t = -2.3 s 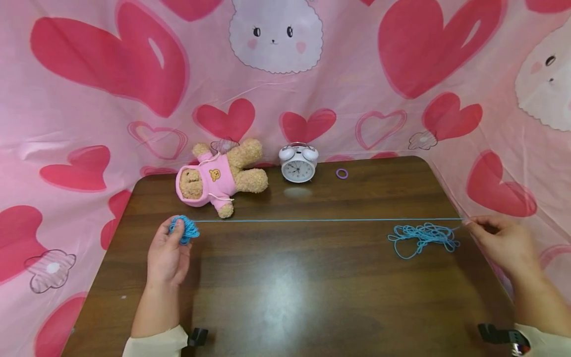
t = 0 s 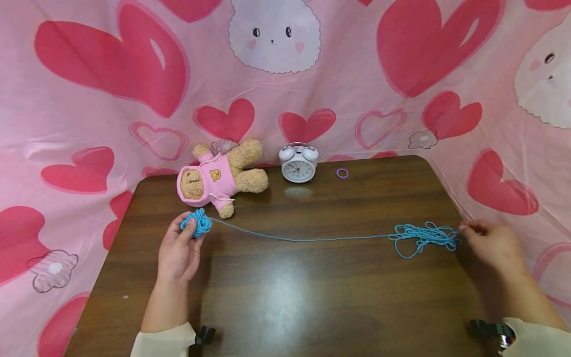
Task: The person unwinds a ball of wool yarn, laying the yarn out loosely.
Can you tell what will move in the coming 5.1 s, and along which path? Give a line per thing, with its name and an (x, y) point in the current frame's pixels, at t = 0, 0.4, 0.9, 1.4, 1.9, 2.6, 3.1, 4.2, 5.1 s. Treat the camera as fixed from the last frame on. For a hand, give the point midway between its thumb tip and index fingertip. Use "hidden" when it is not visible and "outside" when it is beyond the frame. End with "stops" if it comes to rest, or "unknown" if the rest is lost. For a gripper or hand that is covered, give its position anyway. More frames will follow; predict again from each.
ball of blue yarn: (198, 223) (201, 223) (205, 222) (209, 224) (214, 224) (223, 223) (228, 223) (228, 221) (219, 223)
left hand: (189, 216) (191, 216) (196, 215) (201, 215) (209, 216) (222, 217) (227, 218) (226, 215) (217, 217)
right hand: (468, 228) (462, 221) (421, 215) (366, 213) (330, 222) (285, 230) (258, 231) (254, 232) (288, 227)

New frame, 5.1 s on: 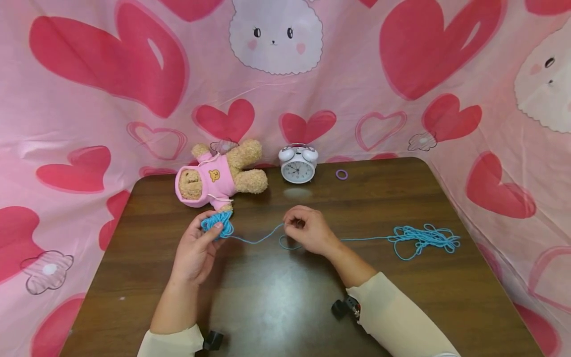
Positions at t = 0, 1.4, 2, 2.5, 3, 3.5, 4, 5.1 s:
ball of blue yarn: (219, 225) (205, 231) (201, 234) (200, 235) (192, 236) (183, 237) stops
left hand: (216, 219) (204, 224) (199, 227) (196, 228) (189, 228) (180, 229) stops
right hand: (288, 229) (352, 221) (388, 222) (417, 219) (443, 220) (475, 219) (476, 232) (477, 242)

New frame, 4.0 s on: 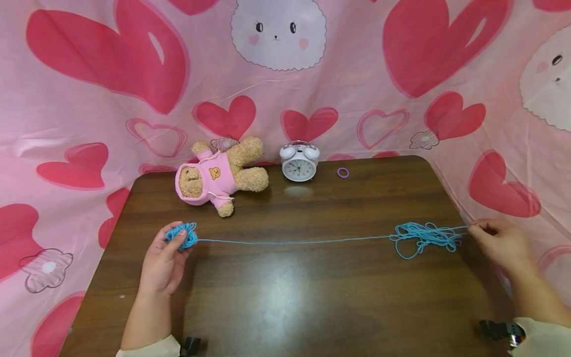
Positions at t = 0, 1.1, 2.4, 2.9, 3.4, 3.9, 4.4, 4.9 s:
ball of blue yarn: (183, 236) (187, 236) (191, 231) (195, 229) (197, 227) stops
left hand: (180, 227) (184, 227) (188, 220) (193, 219) (194, 217) stops
right hand: (478, 231) (479, 241) (408, 214) (373, 213) (343, 216) (311, 228) (281, 245) (274, 251)

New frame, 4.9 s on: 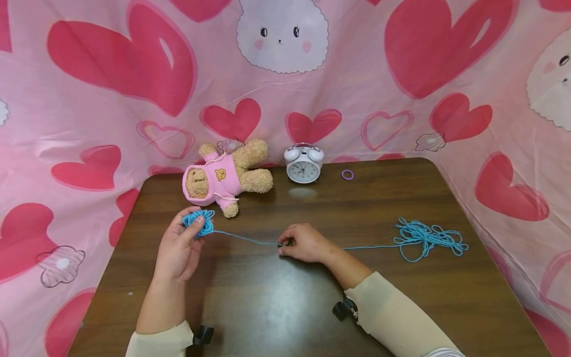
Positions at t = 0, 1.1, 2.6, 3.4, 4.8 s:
left hand: (198, 213) (199, 217) (199, 220) (192, 219) (186, 221)
right hand: (277, 251) (300, 240) (354, 220) (392, 218) (468, 227)

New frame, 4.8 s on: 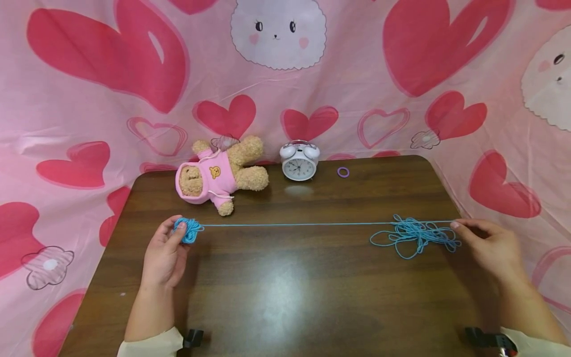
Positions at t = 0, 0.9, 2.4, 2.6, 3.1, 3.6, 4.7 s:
right hand: (462, 225) (462, 230) (472, 240) (465, 239) (437, 227) (405, 220) (326, 226)

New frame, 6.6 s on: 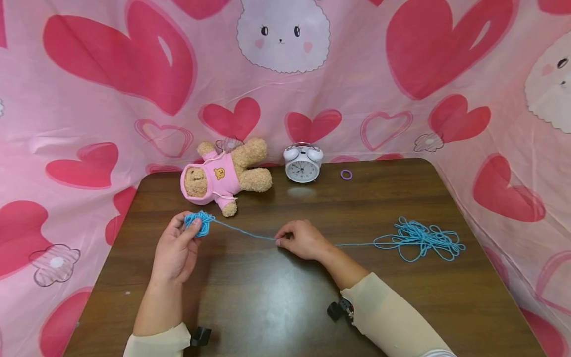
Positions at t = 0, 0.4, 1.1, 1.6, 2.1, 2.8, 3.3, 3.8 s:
right hand: (275, 243) (288, 237) (316, 236) (341, 232) (363, 228) (394, 230) (420, 229) (450, 233)

